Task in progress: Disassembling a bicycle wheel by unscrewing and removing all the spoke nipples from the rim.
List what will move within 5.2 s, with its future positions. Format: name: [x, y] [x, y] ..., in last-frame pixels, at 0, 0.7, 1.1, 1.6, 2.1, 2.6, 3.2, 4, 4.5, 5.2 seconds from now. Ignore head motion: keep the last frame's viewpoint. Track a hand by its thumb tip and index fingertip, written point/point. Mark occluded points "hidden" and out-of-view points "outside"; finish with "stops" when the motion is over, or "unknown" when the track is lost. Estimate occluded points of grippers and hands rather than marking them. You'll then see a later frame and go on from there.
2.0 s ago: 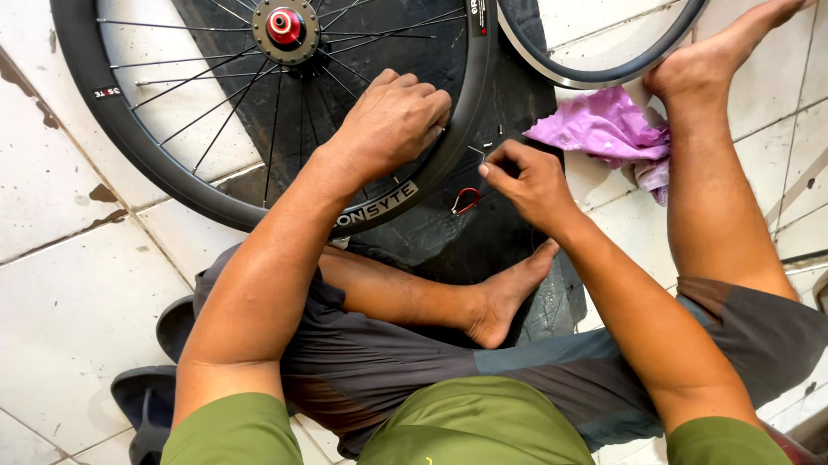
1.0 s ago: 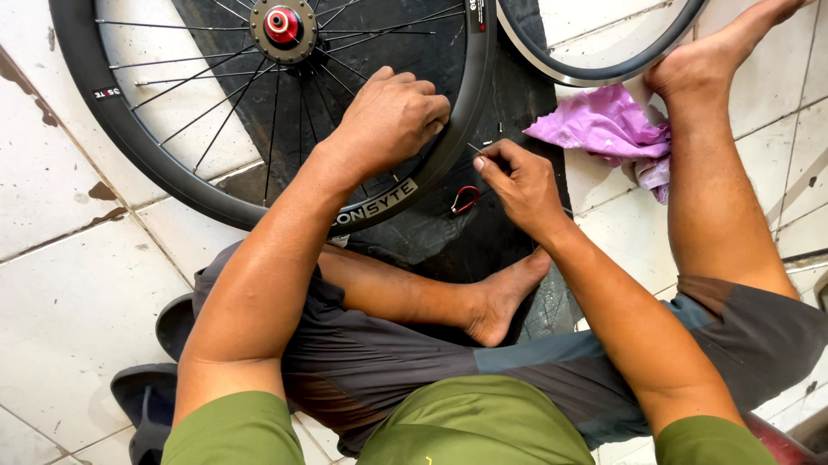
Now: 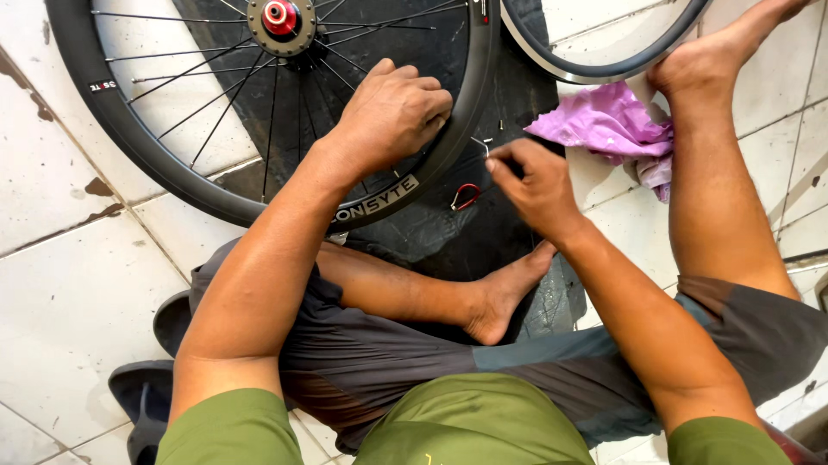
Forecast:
black spoked bicycle wheel with red hub: [277, 31] [276, 33] [278, 31] [283, 24] [283, 24] [283, 24] [283, 24] [283, 24] [289, 36] [293, 14]
loose metal spoke: [520, 174] [522, 168] [531, 164] [564, 220] [583, 276] [599, 320] [611, 318] [564, 269] [455, 203] [479, 180]
small silver spoke nipple: hidden [470, 144] [478, 144] [514, 186] [519, 248] [548, 295] [541, 295] [494, 145] hidden hidden
left hand: [442, 111]/[426, 122] [437, 113]/[430, 118] [439, 110]/[429, 114] [514, 190]/[503, 185] [523, 243]/[502, 248] [550, 296]/[538, 298] [541, 278]/[518, 301] [497, 167]/[482, 155] [375, 102]/[358, 100] [389, 101]/[365, 73]
right hand: [489, 162]/[490, 161] [493, 150]/[491, 149] [523, 158]/[520, 161] [550, 204]/[546, 202] [564, 266]/[563, 261] [587, 309]/[580, 301] [590, 309]/[591, 310] [549, 263]/[548, 258] [442, 142]/[437, 143] [454, 129]/[457, 140]

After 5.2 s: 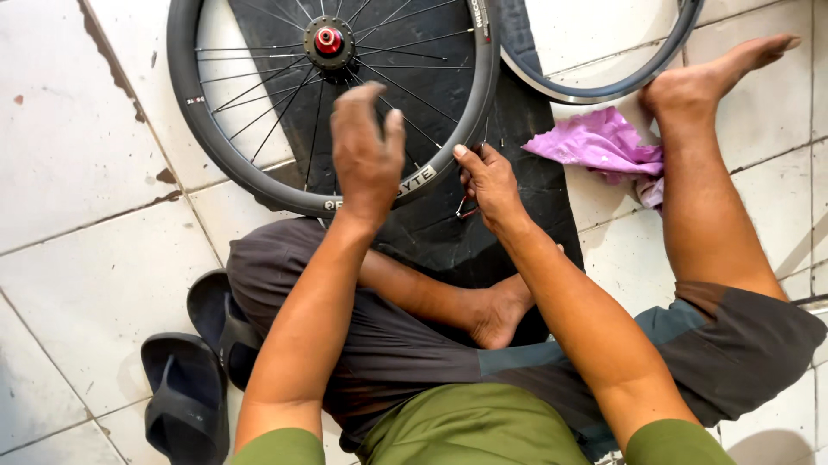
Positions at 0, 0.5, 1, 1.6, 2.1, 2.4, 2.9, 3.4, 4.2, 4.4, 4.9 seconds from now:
black spoked bicycle wheel with red hub: [331, 52] [344, 57] [338, 57] [350, 58] [356, 56] [375, 51] [374, 71] [369, 69] [365, 73] stops
loose metal spoke: [481, 194] [506, 160] [501, 175] [500, 192] [508, 185] [534, 168] [523, 185] [513, 201] stops
left hand: [401, 119]/[384, 97] [467, 126]/[464, 123] [465, 132]/[460, 128] [448, 126]/[445, 124] [445, 163]/[432, 161] [482, 145]/[463, 144] [485, 145]/[473, 141] [478, 137]/[471, 140] [476, 157]/[470, 156] stops
right hand: [458, 148]/[462, 160] [488, 125]/[492, 134] [490, 123]/[492, 140] [487, 146]/[486, 161] [493, 143]/[491, 151] [527, 117]/[525, 126] [508, 143]/[510, 162] [508, 132]/[512, 146] [504, 162]/[505, 169] stops

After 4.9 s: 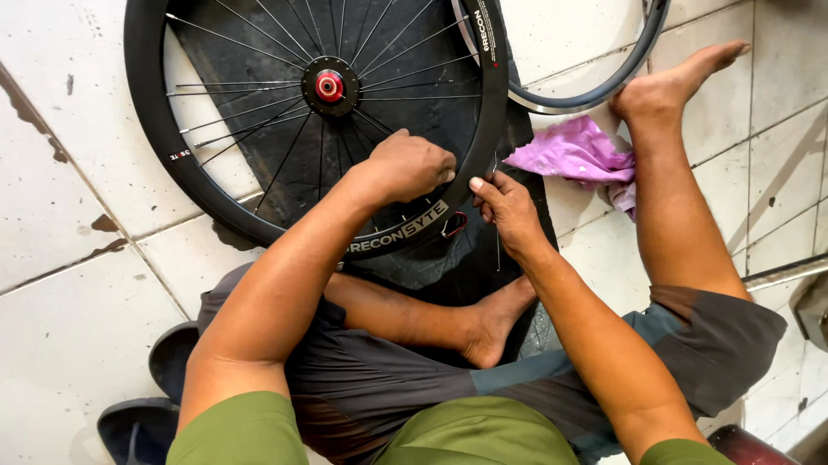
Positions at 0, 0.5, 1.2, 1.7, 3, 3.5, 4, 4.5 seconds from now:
black spoked bicycle wheel with red hub: [325, 90] [326, 87] [447, 114] [516, 243] [645, 383] [678, 344] [689, 344] [680, 336]
red spoke wrench: [454, 225] [454, 225] [454, 225] [454, 225] [452, 224] [450, 216] [567, 208] [620, 262]
left hand: [449, 174]/[440, 175] [453, 168]/[446, 171] outside [590, 200]/[617, 187] [724, 388]/[645, 301] [807, 315]/[702, 245] [820, 290]/[697, 267] [790, 306]/[660, 277]
right hand: [474, 180]/[475, 187] [490, 170]/[479, 183] [479, 219]/[480, 211] [588, 289]/[556, 281] [460, 240]/[455, 228] [445, 225]/[454, 212] [578, 215]/[573, 184] [613, 283]/[656, 246]

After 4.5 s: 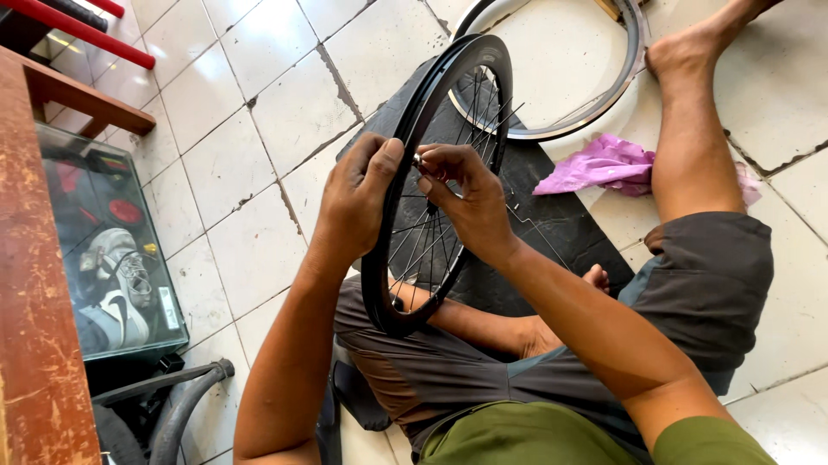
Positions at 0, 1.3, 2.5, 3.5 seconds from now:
black spoked bicycle wheel with red hub: [435, 189] [431, 189] [429, 210] [434, 201]
red spoke wrench: [423, 171] [414, 178] [468, 194] [421, 190]
left hand: [395, 141]/[404, 161] [385, 150]/[395, 168] [425, 197]/[437, 171] [389, 190]/[408, 180]
right hand: [418, 179]/[426, 155] [423, 160]/[414, 158] [474, 183]/[464, 174] [417, 208]/[424, 164]

